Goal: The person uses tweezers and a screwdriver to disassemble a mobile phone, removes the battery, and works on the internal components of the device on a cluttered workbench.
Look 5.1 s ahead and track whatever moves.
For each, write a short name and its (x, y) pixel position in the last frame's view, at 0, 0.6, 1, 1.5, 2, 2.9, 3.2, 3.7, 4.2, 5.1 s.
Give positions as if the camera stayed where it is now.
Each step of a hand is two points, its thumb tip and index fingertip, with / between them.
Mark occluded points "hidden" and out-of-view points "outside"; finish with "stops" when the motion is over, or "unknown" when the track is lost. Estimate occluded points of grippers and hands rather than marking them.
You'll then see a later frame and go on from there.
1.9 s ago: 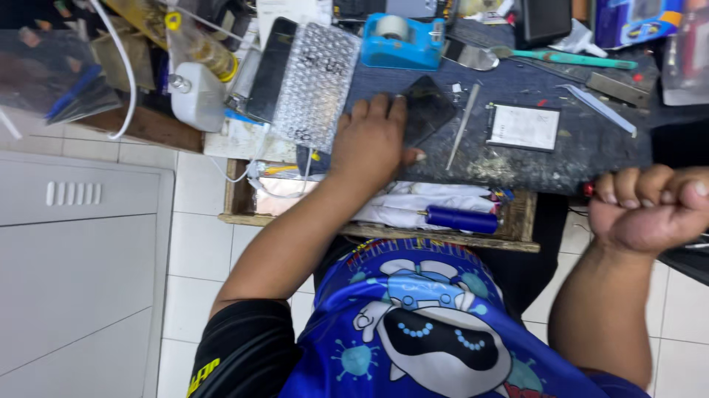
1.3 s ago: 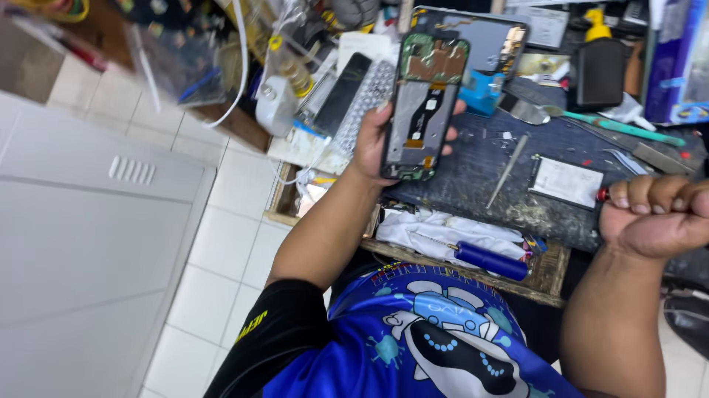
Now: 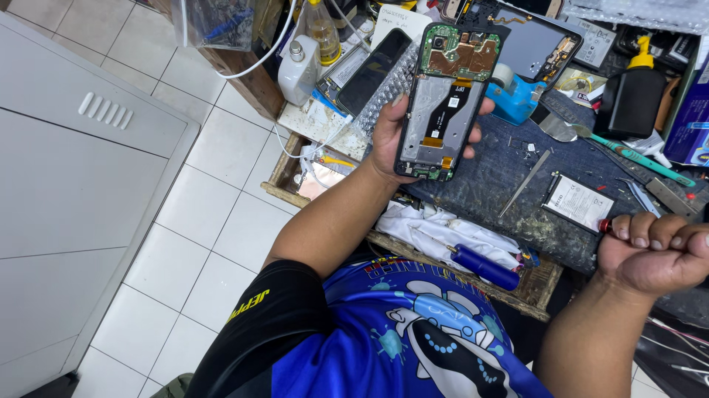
opened phone with exposed circuit board: (445, 103) (450, 102) (451, 103) (453, 102) (453, 103) (463, 166) (478, 173) (464, 161) stops
white phone battery: (578, 202) (578, 202) (578, 202) (578, 202) (578, 202) (578, 202) (578, 202) (578, 202) (578, 202) (571, 216)
small red-capped screwdriver: (607, 226) (603, 227) (602, 228) (600, 227) (599, 226) (605, 229) (617, 236) (604, 239) (584, 233) (589, 234)
left hand: (399, 93)/(472, 84) (402, 91)/(475, 85) (402, 93)/(476, 80) (404, 92)/(477, 81) (406, 94)/(477, 81) (435, 146)/(444, 146) (455, 145)/(457, 136) (521, 200)/(546, 176) (535, 212)/(561, 189) (526, 215)/(560, 194)
right hand: (707, 241)/(666, 253) (706, 242)/(666, 253) (706, 242)/(665, 253) (702, 243)/(661, 254) (701, 244)/(659, 254) (703, 259)/(669, 263) (704, 257)/(673, 263) (651, 231)/(636, 245) (619, 223)/(611, 237) (641, 218)/(630, 226)

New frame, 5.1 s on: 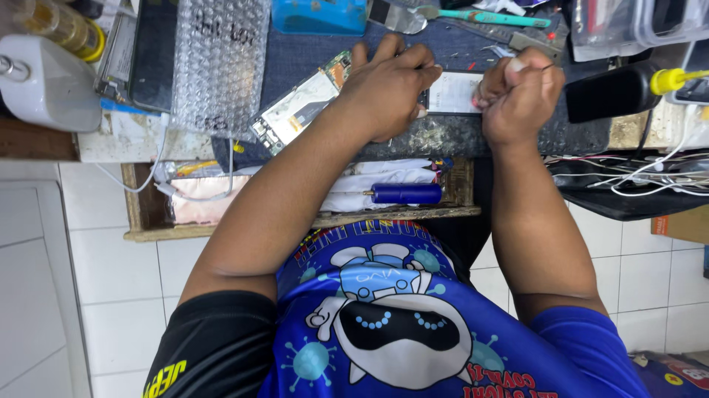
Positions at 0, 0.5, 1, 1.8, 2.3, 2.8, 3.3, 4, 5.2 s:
white phone battery: (455, 93) (431, 96) (433, 91) (431, 96) (427, 88) (437, 90) (444, 91) (457, 94) (463, 88)
small red-capped screwdriver: (481, 102) (435, 105) hidden hidden hidden hidden hidden hidden hidden
left hand: (416, 113)/(437, 72) (416, 114)/(433, 79) (414, 114)/(435, 74) (420, 155)/(424, 116) (416, 143)/(425, 112) (413, 143)/(427, 114) (416, 143)/(423, 122) (414, 141)/(429, 120) (419, 146)/(428, 122)
right hand: (519, 60)/(514, 73) (460, 65)/(457, 83) (466, 75)/(465, 83) (455, 54)/(456, 72) (459, 57)/(458, 70) (463, 44)/(459, 56) (473, 35)/(476, 55) (484, 33)/(486, 46) (518, 87)/(518, 102)

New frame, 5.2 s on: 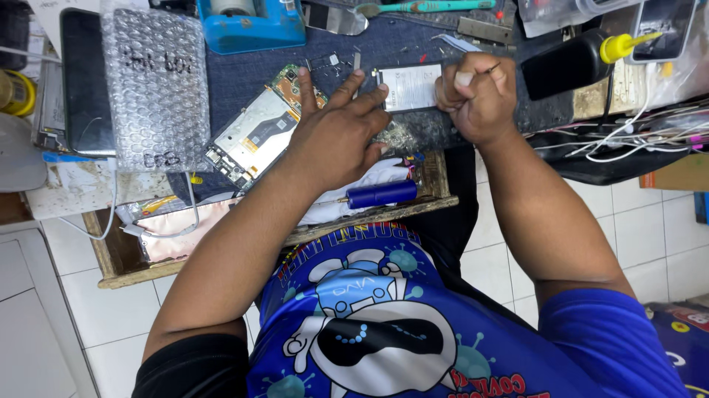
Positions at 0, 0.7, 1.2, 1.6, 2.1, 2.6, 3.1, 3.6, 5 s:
white phone battery: (410, 88) (392, 89) (401, 90) (421, 92) (421, 31) (438, 104) (412, 87) (413, 89) (401, 96)
small red-capped screwdriver: hidden (408, 111) (426, 94) (514, 130) (502, 137) (483, 108) (459, 73) (430, 73) (400, 85)
left hand: (379, 151)/(385, 126) (377, 150)/(383, 125) (377, 140)/(384, 114) (393, 106)/(399, 71) (405, 50)/(393, 36) (421, 138)/(429, 105) (418, 130)/(423, 100) (427, 152)/(427, 105) (407, 151)/(410, 115)
right hand: (465, 79)/(468, 92) (419, 80)/(429, 97) (466, 55)/(463, 68) (549, 94)/(547, 118) (546, 103)/(542, 126) (541, 78)/(528, 107) (498, 31)/(494, 59) (460, 38)/(462, 61) (412, 50)/(420, 71)

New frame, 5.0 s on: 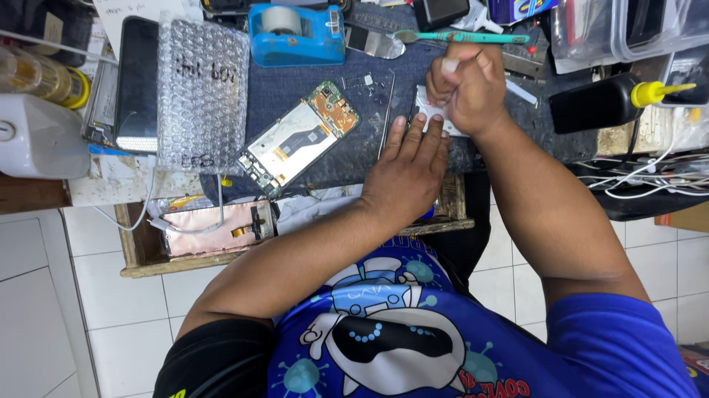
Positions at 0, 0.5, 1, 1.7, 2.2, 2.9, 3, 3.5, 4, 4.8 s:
white phone battery: (434, 113) (434, 110) (431, 108) (432, 108) (444, 107) (445, 110) (444, 113) (444, 109) stops
small red-capped screwdriver: (434, 103) hidden hidden hidden (470, 117) (473, 108) (473, 106) (473, 126) (470, 104) hidden
left hand: (434, 168)/(441, 132) (430, 173)/(438, 136) (428, 174)/(436, 135) (429, 173)/(436, 136) (434, 168)/(440, 131) (437, 180)/(448, 125) (436, 183)/(448, 132) (436, 179)/(445, 128) (432, 169)/(441, 132) (414, 132)/(424, 108)
right hand: (451, 70)/(456, 91) (448, 64)/(455, 82) (437, 51)/(449, 72) (442, 72)/(453, 92) (497, 89)/(507, 108) (497, 96)/(497, 113) (505, 77)/(501, 95) (503, 89)/(500, 113) (497, 67)/(500, 89) (501, 112)/(505, 131)

